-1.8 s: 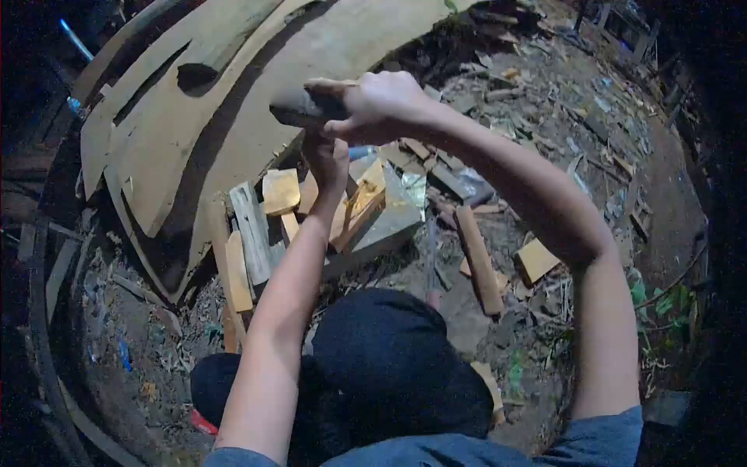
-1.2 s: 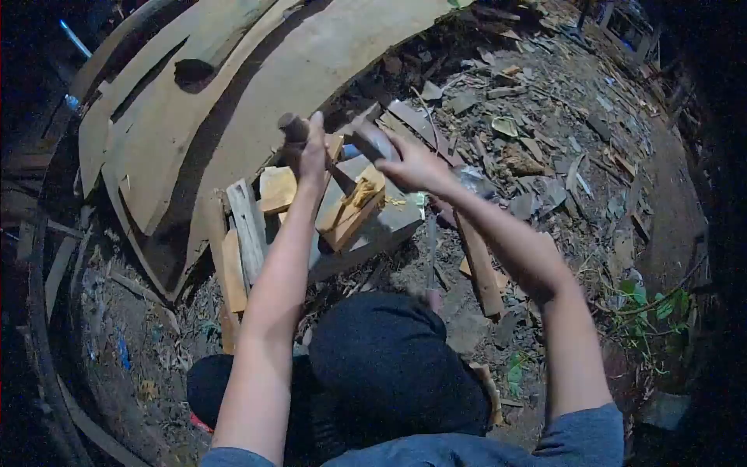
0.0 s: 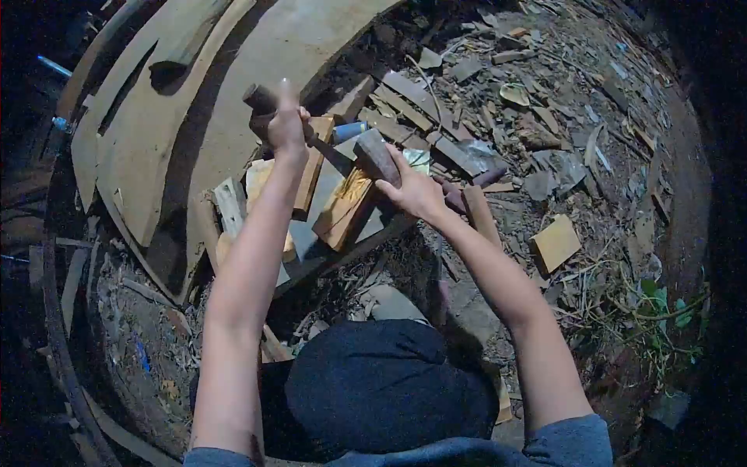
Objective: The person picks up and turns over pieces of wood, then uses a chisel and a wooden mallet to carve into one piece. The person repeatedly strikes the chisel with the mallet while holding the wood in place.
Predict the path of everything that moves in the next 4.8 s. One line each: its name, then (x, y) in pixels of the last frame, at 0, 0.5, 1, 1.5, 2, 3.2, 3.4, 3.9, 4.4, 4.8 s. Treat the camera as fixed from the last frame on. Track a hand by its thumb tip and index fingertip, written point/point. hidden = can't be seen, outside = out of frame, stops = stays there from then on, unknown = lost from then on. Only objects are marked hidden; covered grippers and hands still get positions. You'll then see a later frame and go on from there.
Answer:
chisel with a dark round handle: (301, 128) (304, 116) (312, 114) (316, 111) (291, 147) (296, 141) (300, 131) (287, 140) (319, 146) (297, 142)
dark wooden mallet: (379, 160) (379, 159) (269, 43) (257, 45) (368, 131) (379, 161) (378, 160) (300, 46) (280, 107) (373, 143)
pointed yellow wood block with a carved recess: (345, 208) (345, 208) (345, 205) (345, 205) (345, 205) (350, 211) (349, 211) (334, 227) stops
left hand: (286, 80)/(286, 95) (310, 81)/(309, 96) (337, 89)/(325, 89) (337, 97)/(324, 90) (282, 111)/(292, 127) (290, 97)/(296, 118) (319, 97)/(314, 113) (295, 110)/(294, 126) (336, 129)/(318, 118) (306, 104)/(305, 126)
right hand: (379, 185)/(390, 145) (379, 186)/(392, 145) (299, 85)/(295, 19) (271, 76)/(266, 10) (370, 152)/(381, 109) (380, 188)/(392, 148) (379, 189)/(393, 149) (307, 87)/(328, 15) (303, 139)/(294, 72) (371, 170)/(386, 127)

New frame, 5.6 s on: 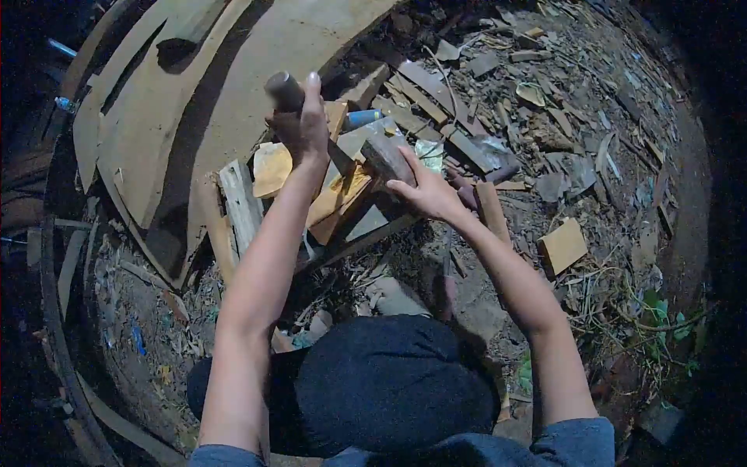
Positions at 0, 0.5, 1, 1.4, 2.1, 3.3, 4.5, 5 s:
chisel with a dark round handle: (306, 123) (308, 119) (317, 137) (308, 132) (304, 129) (295, 132) (329, 105) (302, 118)
dark wooden mallet: (390, 162) (389, 158) (269, 89) (269, 83) (384, 155) (387, 159) (387, 157) (279, 69)
pointed yellow wood block with a carved recess: (341, 201) (340, 200) (340, 206) (340, 206) (343, 199) (352, 201) (356, 202) (356, 211)
left hand: (315, 76)/(315, 95) (306, 76)/(306, 96) (317, 102)/(306, 100) (328, 111)/(318, 109) (297, 86)/(299, 102) (278, 77)/(284, 99) (350, 72)/(319, 74) (320, 99)/(291, 101)
right hand: (390, 185)/(402, 146) (391, 181)/(404, 144) (289, 117)/(288, 38) (277, 112)/(266, 41) (390, 181)/(397, 137) (387, 186)/(402, 142) (386, 184)/(402, 143) (302, 104)/(308, 36)

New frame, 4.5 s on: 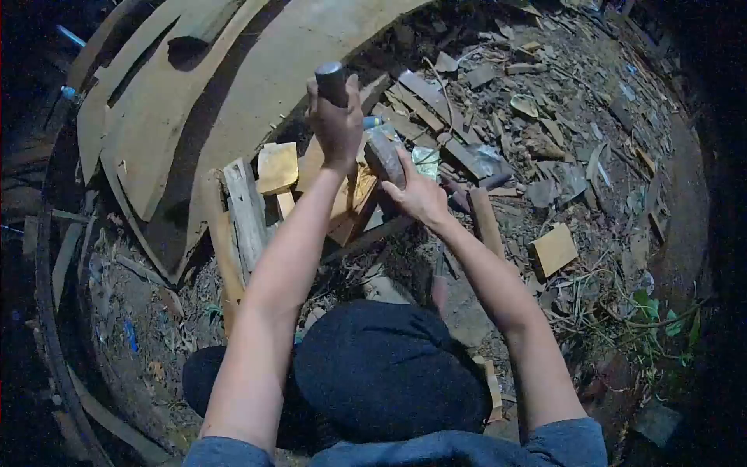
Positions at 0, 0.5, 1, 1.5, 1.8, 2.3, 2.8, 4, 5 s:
chisel with a dark round handle: (336, 107) (310, 118) (326, 117) (321, 134) (304, 139) (288, 140) (323, 115) (343, 105) (322, 117)
dark wooden mallet: (386, 160) (298, 70) (283, 45) (378, 127) (377, 158) (378, 157) (383, 153) (325, 5) (384, 159)
left hand: (357, 78)/(328, 79) (327, 102)/(300, 102) (348, 106)/(335, 102) (326, 86)/(324, 108) (285, 94)/(289, 110) (263, 89)/(267, 112) (333, 74)/(327, 91) (367, 98)/(359, 107) (333, 81)/(330, 98)
right hand: (385, 185)/(401, 147) (318, 102)/(325, 43) (308, 101)/(308, 24) (374, 150)/(389, 106) (379, 182)/(390, 144) (378, 180)/(392, 144) (380, 170)/(392, 141) (339, 55)/outside (390, 185)/(396, 146)

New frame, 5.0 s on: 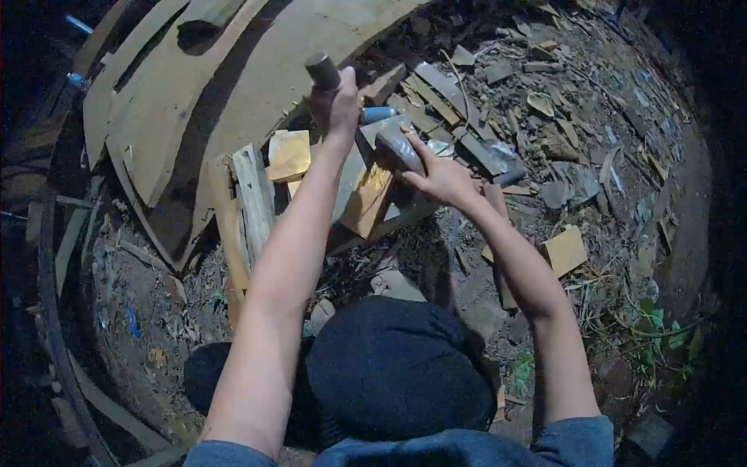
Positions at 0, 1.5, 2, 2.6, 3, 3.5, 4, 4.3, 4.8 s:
chisel with a dark round handle: (338, 105) (329, 118) (333, 108) (336, 114) (339, 116) (336, 115) (343, 104) (345, 106) (351, 104)
dark wooden mallet: (400, 151) (402, 150) (402, 150) (402, 149) (403, 150) (402, 150) (410, 79) (339, 52) outside
pointed yellow wood block with a carved recess: (368, 198) (379, 197) (377, 196) (378, 196) (378, 197) (377, 196) (382, 191) stops
left hand: (351, 68)/(347, 85) (332, 70)/(337, 92) (345, 71)/(342, 89) (341, 71)/(340, 93) (344, 72)/(343, 94) (343, 70)/(344, 92) (362, 70)/(352, 84) (373, 86)/(356, 85) (369, 89)/(356, 83)
right hand: (406, 177)/(412, 138) (402, 176)/(416, 136) (403, 177)/(417, 136) (404, 177)/(417, 137) (404, 178)/(417, 138) (404, 178)/(417, 138) (402, 96)/(417, 65) (350, 76)/(354, 17) (318, 58)/outside

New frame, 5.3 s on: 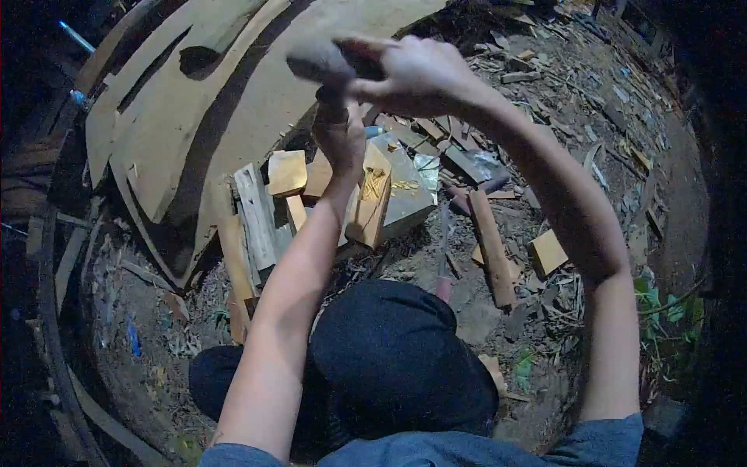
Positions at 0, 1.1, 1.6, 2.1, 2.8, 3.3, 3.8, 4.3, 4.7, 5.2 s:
chisel with a dark round handle: (336, 114) (302, 160) (299, 158) (350, 203) (329, 141) (336, 139) (337, 140) (334, 139) (335, 138) (327, 131)
dark wooden mallet: (334, 63) (378, 163) (381, 164) (430, 174) (397, 180) stops
pointed yellow wood block with a carved recess: (370, 195) (364, 208) (363, 212) (387, 175) (376, 191) (374, 197) stops
left hand: (358, 103)/(350, 100) (275, 123)/(278, 137) (283, 116)/(284, 132) (369, 216)/(352, 194) (352, 143)/(344, 141) (332, 90)/(327, 103) (332, 93)/(328, 110) (326, 91)/(325, 108) (322, 89)/(322, 108) (320, 89)/(317, 101)
right hand: (341, 84)/(344, 43) (384, 188)/(390, 149) (385, 189)/(394, 154) (421, 195)/(442, 165) (399, 204)/(406, 164) stops

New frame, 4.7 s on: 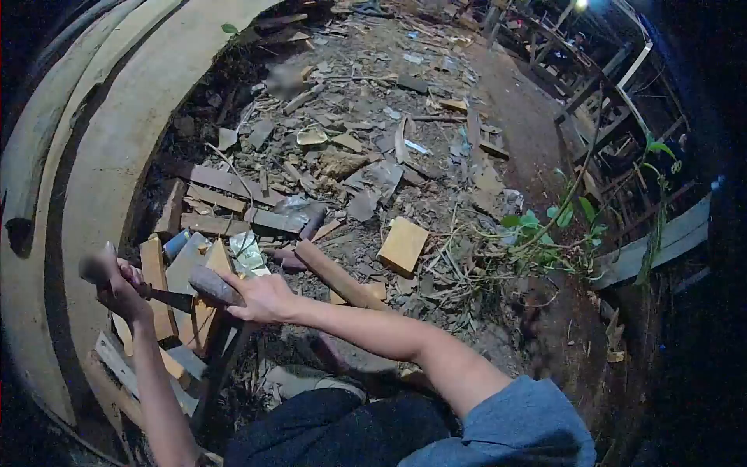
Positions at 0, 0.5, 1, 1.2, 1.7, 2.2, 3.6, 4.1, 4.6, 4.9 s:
chisel with a dark round handle: (140, 288) (130, 287) (107, 282) (113, 274) (120, 260) (125, 253) (150, 263) (146, 266) (133, 257) (143, 268)
dark wooden mallet: (216, 287) (217, 287) (217, 279) (217, 274) (221, 271) (219, 272) (58, 236) (101, 244) (220, 261) (222, 264)
pointed yellow wood block with a carved recess: (208, 313) (207, 310) (207, 313) (207, 313) (207, 311) (206, 312) (187, 325) (187, 325) (209, 312) (207, 313)
left hand: (106, 245)/(115, 264) (103, 247)/(107, 261) (106, 242)/(114, 263) (117, 236)/(125, 259) (127, 223)/(132, 243) (135, 218)/(137, 235) (158, 233)/(158, 237) (155, 236)/(153, 239) (138, 229)/(140, 241) (118, 231)/(121, 245)
right hand: (234, 312)/(220, 267) (233, 310)/(223, 269) (228, 302)/(226, 259) (226, 293)/(224, 258) (230, 288)/(226, 260) (229, 289)/(225, 260) (93, 269)/(66, 192) (128, 264)/(110, 196) (229, 280)/(226, 237) (232, 288)/(227, 243)

